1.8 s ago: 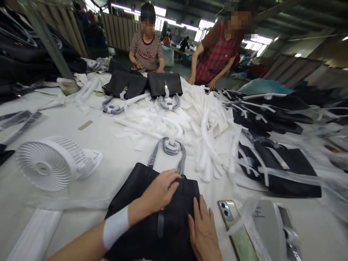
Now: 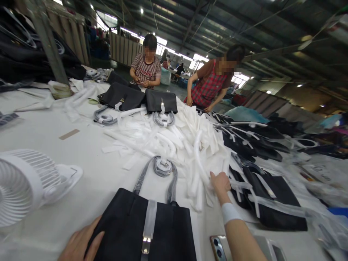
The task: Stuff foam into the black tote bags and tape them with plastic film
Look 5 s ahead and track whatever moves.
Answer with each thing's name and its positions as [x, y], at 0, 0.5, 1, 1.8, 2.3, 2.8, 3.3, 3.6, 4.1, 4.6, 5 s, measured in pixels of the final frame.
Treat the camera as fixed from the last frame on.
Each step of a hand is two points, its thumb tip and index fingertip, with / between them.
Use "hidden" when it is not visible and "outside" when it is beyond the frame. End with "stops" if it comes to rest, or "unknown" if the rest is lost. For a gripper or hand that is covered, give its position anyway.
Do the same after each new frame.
black tote bag with gold clasp: [144, 232] [144, 232] [144, 232] [144, 232] [134, 247] [130, 246] [131, 247] [132, 246] [134, 243] [136, 240] [134, 239]
white foam strip: [226, 165] [223, 161] [271, 172] outside [46, 241] [79, 242] outside outside [75, 247] stops
left hand: [92, 243]/[104, 231] [95, 243]/[104, 228] [95, 244]/[105, 228] outside/[79, 254] [68, 227]/[66, 238] [91, 243]/[86, 251] outside outside outside outside outside
right hand: [212, 172]/[219, 175] [222, 169]/[223, 168] [298, 177]/[307, 180] [115, 193]/[115, 190] [99, 228]/[103, 231] [99, 227]/[101, 232] [89, 228]/[88, 225] stops

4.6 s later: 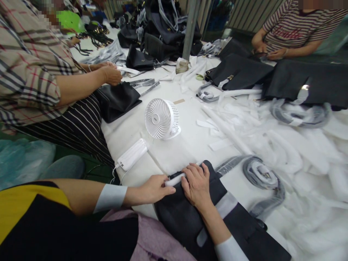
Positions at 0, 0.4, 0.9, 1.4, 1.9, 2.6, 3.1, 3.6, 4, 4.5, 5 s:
black tote bag with gold clasp: [212, 216] [211, 214] [214, 217] [212, 215] [216, 221] [205, 237] stops
right hand: [183, 175]/[182, 172] [184, 175]/[182, 172] [184, 175]/[181, 171] [181, 174]/[179, 169] [184, 175]/[181, 165] [219, 229]/[222, 208] outside/[218, 248] outside outside outside outside

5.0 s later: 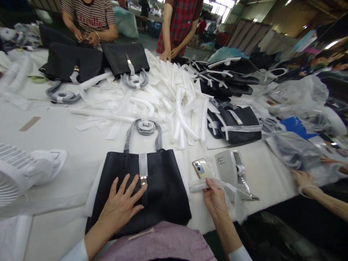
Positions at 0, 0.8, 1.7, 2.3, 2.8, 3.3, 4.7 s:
long translucent plastic film strip: [209, 184] [221, 178] [231, 177] [239, 177] [241, 175] [204, 189] [163, 187]
left hand: [145, 205]/[147, 185] [145, 206]/[147, 185] [145, 206]/[148, 186] [144, 203]/[148, 186] [142, 203]/[147, 186] [144, 204]/[147, 185] [120, 194]/[123, 202]
right hand: [206, 178]/[207, 178] [257, 162]/[258, 164] unknown

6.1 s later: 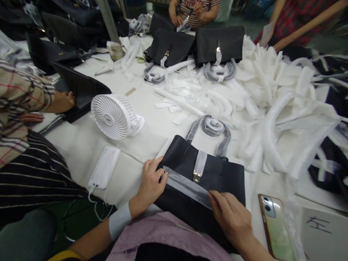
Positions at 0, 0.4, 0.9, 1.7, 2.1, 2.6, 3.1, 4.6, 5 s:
white foam strip: [162, 151] [162, 151] [157, 158] stops
long translucent plastic film strip: [190, 188] [211, 199] [210, 198] [205, 197] [211, 202] [211, 200] [210, 198] [196, 190] [200, 194]
left hand: [165, 172]/[163, 178] [163, 171]/[163, 177] [148, 155]/[150, 157] [81, 127]/[89, 133] [145, 157]/[154, 154] [180, 185]/[190, 168] [184, 187]/[192, 173] [194, 198]/[196, 173] [188, 202]/[199, 196]
right hand: [209, 194]/[210, 191] [171, 179]/[165, 171] [169, 178]/[164, 168] stops

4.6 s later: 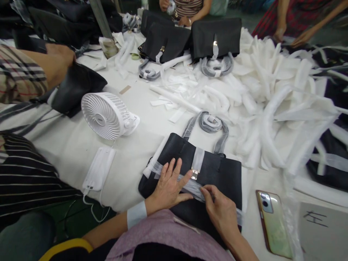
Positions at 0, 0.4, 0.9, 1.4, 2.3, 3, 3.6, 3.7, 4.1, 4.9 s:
long translucent plastic film strip: [193, 188] [198, 192] [200, 195] [201, 194] [190, 190] [187, 188] stops
piece of clear adhesive tape: hidden hidden hidden hidden hidden outside outside outside outside [282, 243]
left hand: [191, 196]/[193, 171] [185, 201]/[197, 194] [184, 200]/[197, 195] [184, 200]/[197, 195] [196, 218]/[205, 200] [197, 220]/[205, 202] [196, 219]/[205, 201] [196, 220]/[204, 201] [196, 220]/[204, 202] [196, 215]/[205, 201]
right hand: [205, 188]/[203, 191] [209, 193]/[205, 188] [241, 203]/[240, 200] [219, 202]/[217, 212] [227, 222]/[221, 207] outside outside outside outside [293, 258]/[288, 256]

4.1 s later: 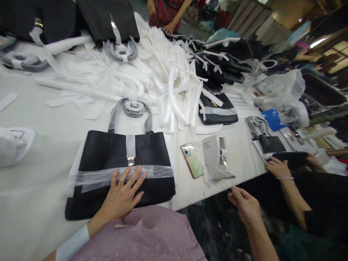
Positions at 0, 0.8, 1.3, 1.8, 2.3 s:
piece of clear adhesive tape: [231, 186] [188, 167] [144, 170] [146, 168] [155, 166]
right hand: [232, 187]/[231, 190] [191, 171]/[192, 172] [148, 167]/[153, 173] [150, 165]/[154, 172] [160, 167]/[167, 160]

